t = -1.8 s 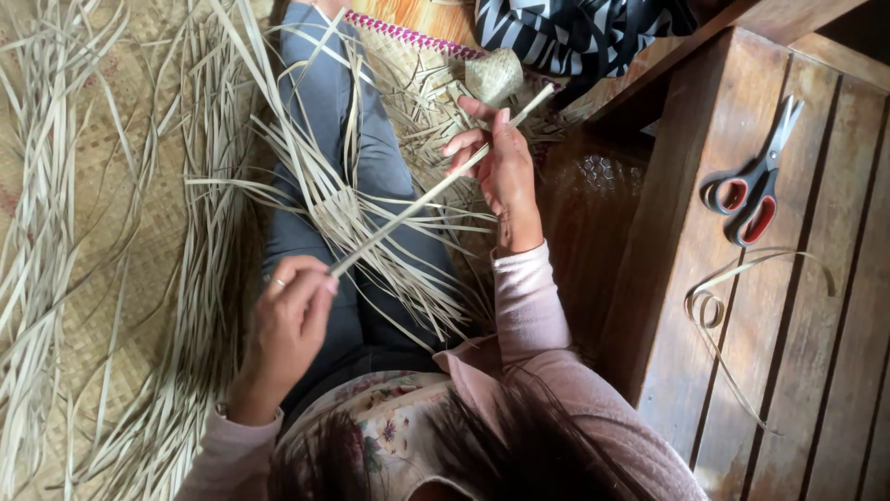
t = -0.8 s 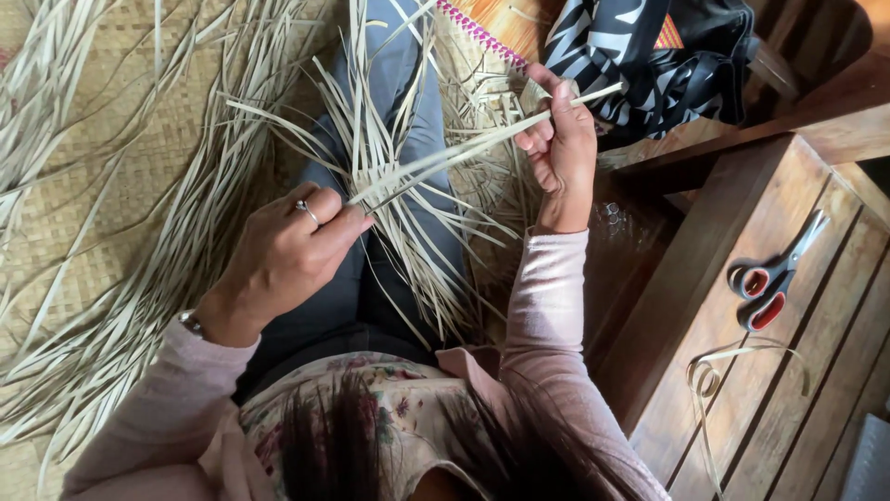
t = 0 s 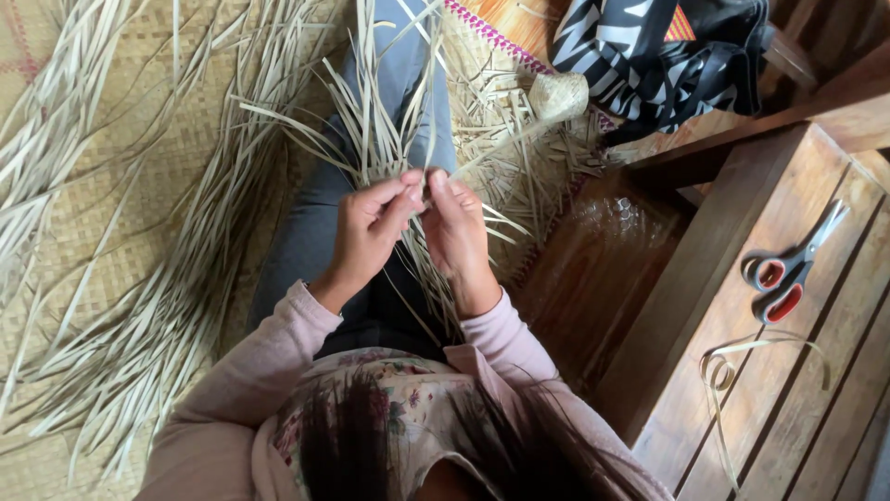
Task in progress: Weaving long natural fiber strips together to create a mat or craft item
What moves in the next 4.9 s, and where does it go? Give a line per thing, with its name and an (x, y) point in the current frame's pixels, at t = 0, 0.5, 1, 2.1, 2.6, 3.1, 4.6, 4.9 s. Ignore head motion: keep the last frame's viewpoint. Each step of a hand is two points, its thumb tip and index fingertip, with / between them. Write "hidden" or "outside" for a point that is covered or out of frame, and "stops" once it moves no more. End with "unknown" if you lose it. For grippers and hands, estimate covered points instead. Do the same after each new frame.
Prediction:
partly woven fiber piece: (392, 173) (392, 173) (392, 173) (379, 180) (381, 186) (381, 194) (388, 214) (399, 212)
long pale fiber strip: (473, 159) (458, 208) (423, 170) hidden hidden hidden hidden hidden
left hand: (413, 191)/(422, 201) (367, 227)/(376, 236) (300, 202)/(312, 206) (375, 181)/(381, 176) (362, 175)/(361, 179) (367, 183)/(363, 188) (391, 203)/(391, 202) (396, 212)/(392, 208)
right hand: (435, 178)/(405, 173) (527, 147)/(509, 153) (555, 126)/(542, 133) (382, 182)/(377, 175) (392, 175)/(394, 174) (389, 183)/(394, 183) (386, 220)/(380, 208) (399, 194)/(400, 194)

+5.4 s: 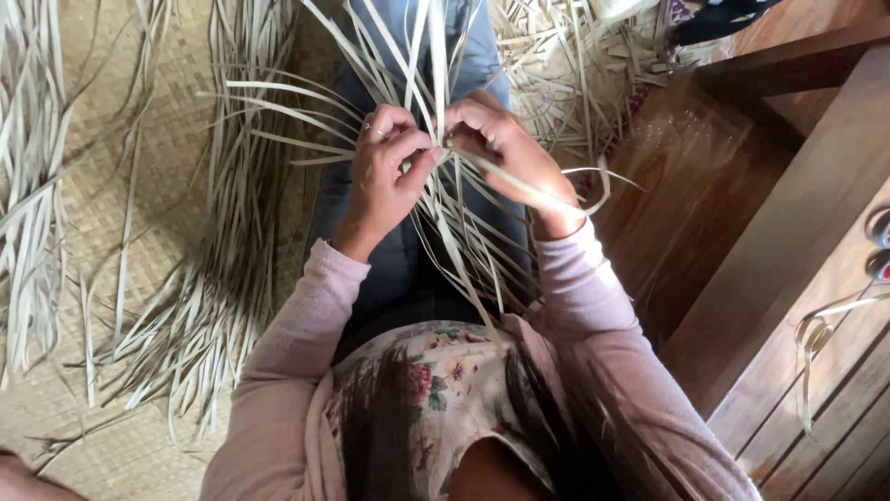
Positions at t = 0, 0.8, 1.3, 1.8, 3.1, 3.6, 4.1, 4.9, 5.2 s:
partly woven fiber piece: (438, 157) (433, 153) (438, 151) (433, 153) (449, 148) (455, 147) (452, 151) (419, 153) (422, 150)
left hand: (437, 152)/(430, 154) (437, 144)/(430, 149) (443, 154)/(432, 157) (438, 141)/(432, 144) (452, 138)/(450, 147) (460, 135)/(457, 141) (462, 144)/(442, 152) (425, 40)/(415, 47) (402, 89)/(380, 102)
right hand: (460, 148)/(434, 131) (450, 153)/(441, 148) (438, 134)/(445, 129) (448, 179)/(448, 177) (474, 151)/(470, 150) (610, 147)/(612, 126) (443, 206)/(452, 207) (417, 215)/(424, 206) (486, 158)/(473, 147)

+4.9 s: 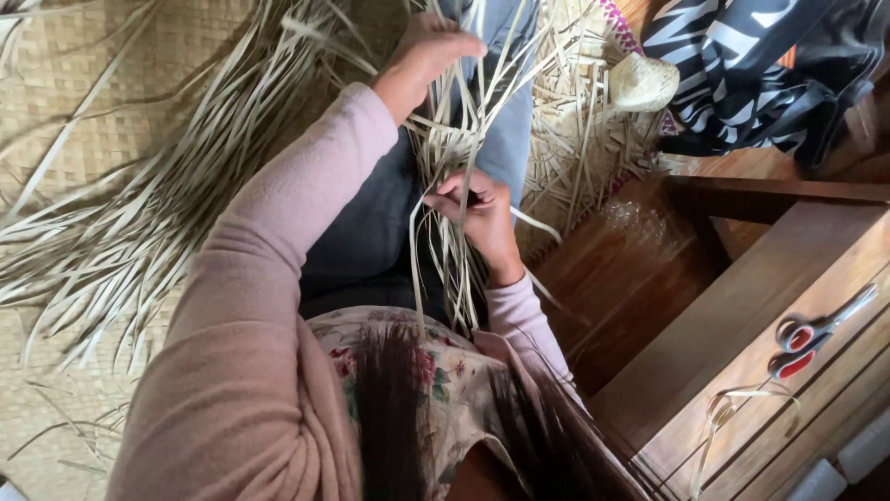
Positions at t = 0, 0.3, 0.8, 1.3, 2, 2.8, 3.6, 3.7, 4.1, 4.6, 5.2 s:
left hand: (489, 52)/(477, 53) (468, 82)/(434, 85) (450, 121)/(435, 129) (436, 117)/(424, 129) (438, 133)/(438, 141) (448, 133)/(444, 135) (458, 138)/(448, 146) (452, 131)/(444, 140) (447, 127)/(446, 127) (452, 140)/(453, 136) (466, 133)/(456, 133)
right hand: (429, 202)/(441, 195) (521, 175)/(520, 160) (450, 141)/(452, 133) (463, 153)/(460, 139) (433, 176)/(428, 163) (465, 147)/(455, 147) (459, 120)/(463, 132) (460, 128)/(467, 142) (473, 161)/(476, 148) (470, 151)/(464, 150) (476, 111)/(440, 79)

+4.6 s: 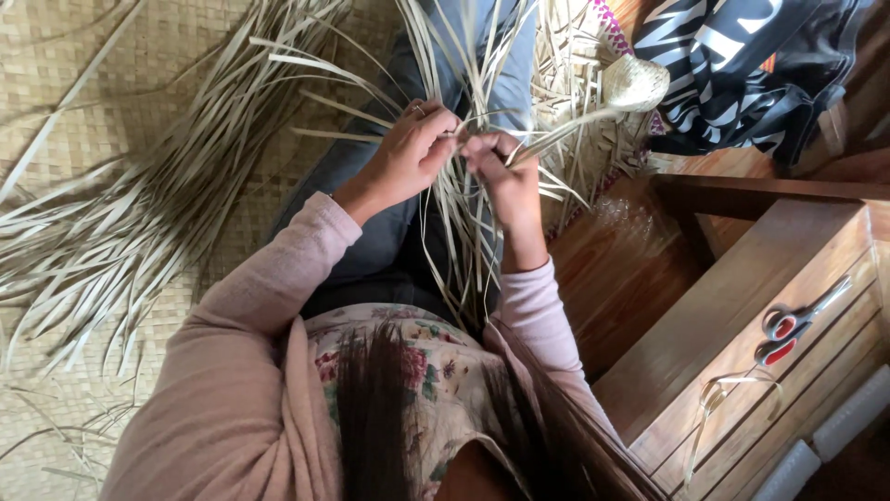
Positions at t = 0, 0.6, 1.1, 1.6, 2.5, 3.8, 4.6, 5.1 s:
partly woven fiber piece: (462, 142) (458, 135) (479, 149) (464, 151) (454, 150) (461, 149) (451, 156) (443, 151)
left hand: (451, 140)/(453, 136) (466, 134)/(456, 133) (478, 159)/(458, 162) (471, 149)/(447, 154) (458, 144)/(470, 123) (482, 148)/(488, 124) (476, 141)/(476, 129) (467, 135)/(462, 109)
right hand: (469, 152)/(464, 151) (478, 112)/(443, 79) (508, 66)/(502, 73) unknown

